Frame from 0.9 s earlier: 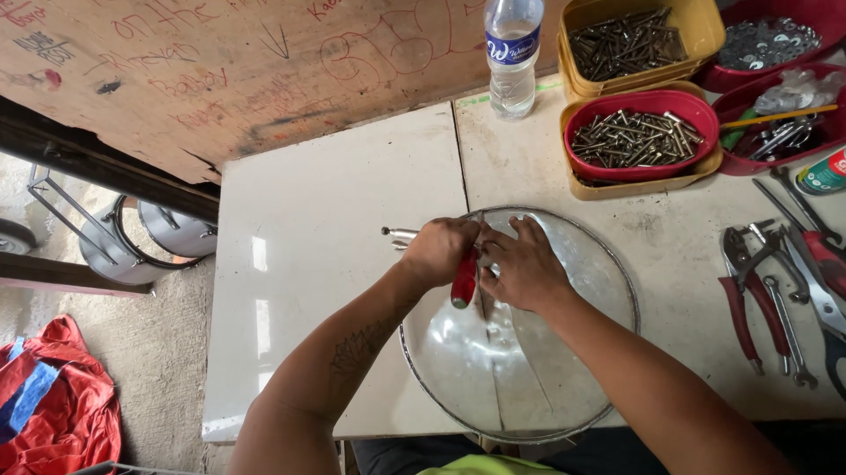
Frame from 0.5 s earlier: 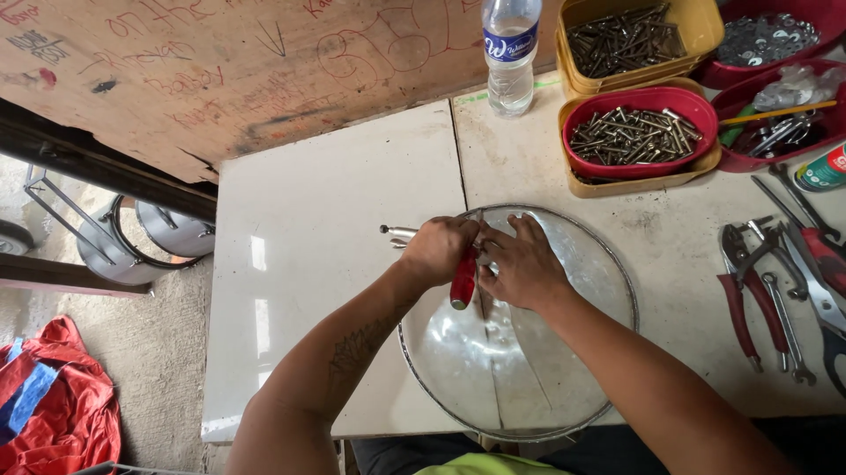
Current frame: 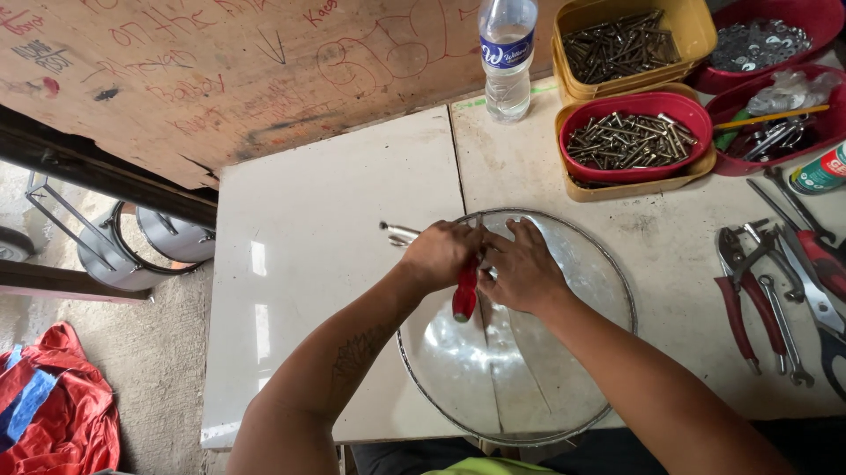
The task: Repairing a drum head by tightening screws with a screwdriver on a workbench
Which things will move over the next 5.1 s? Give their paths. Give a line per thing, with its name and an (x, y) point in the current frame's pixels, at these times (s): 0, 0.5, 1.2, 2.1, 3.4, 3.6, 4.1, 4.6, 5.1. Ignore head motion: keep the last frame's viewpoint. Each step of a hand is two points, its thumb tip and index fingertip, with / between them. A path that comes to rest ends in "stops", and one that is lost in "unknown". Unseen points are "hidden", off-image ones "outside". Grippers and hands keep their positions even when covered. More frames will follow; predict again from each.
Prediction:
red-handled screwdriver clamped in locking pliers: (468, 269) (467, 263) (471, 266) (475, 270) (476, 269) (475, 264) (475, 262) (349, 317) (350, 349)
left hand: (476, 251)/(473, 249) (475, 248)/(472, 247) (478, 249)/(474, 248) (480, 251)/(476, 250) (485, 252)/(481, 250) (484, 249)/(479, 247) (487, 252)/(481, 246) (356, 303)/(355, 299) (337, 344)/(347, 323)
right hand: (478, 273)/(483, 256) (478, 273)/(482, 257) (477, 273)/(486, 258) (480, 273)/(484, 253) (481, 276)/(486, 256) (481, 274)/(487, 258) (479, 277)/(483, 254) (481, 270)/(480, 249) (553, 303)/(556, 283)

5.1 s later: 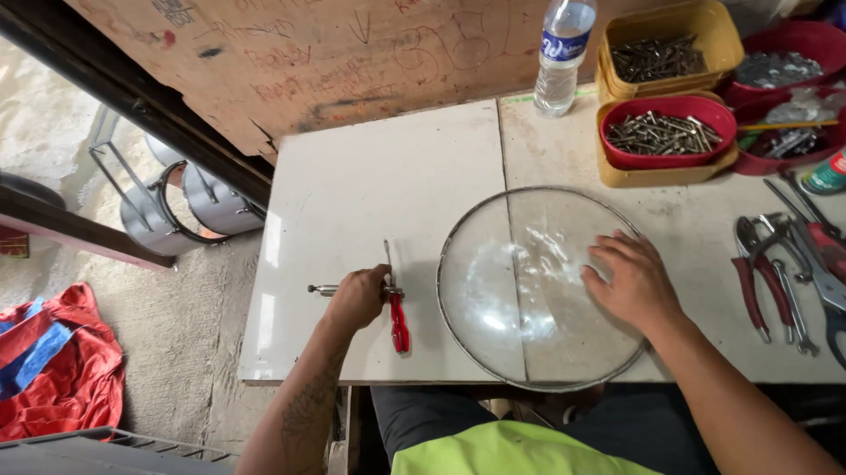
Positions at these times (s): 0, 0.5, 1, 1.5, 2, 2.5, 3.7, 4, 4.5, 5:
clear drum head with metal rim: (549, 288) (541, 290) (537, 287) (538, 270) stops
left hand: (379, 293)/(390, 276) (376, 242)/(363, 231) (377, 246)/(370, 241) (374, 245)/(368, 243) (371, 244)/(368, 244) (371, 244)/(369, 246) (369, 244)/(366, 245) (367, 240)/(364, 240) (369, 254)/(362, 244) (370, 269)/(371, 271)
right hand: (583, 271)/(587, 253) (599, 296)/(610, 276) (597, 291)/(607, 269) (553, 256)/(557, 236) (538, 264)/(547, 244) stops

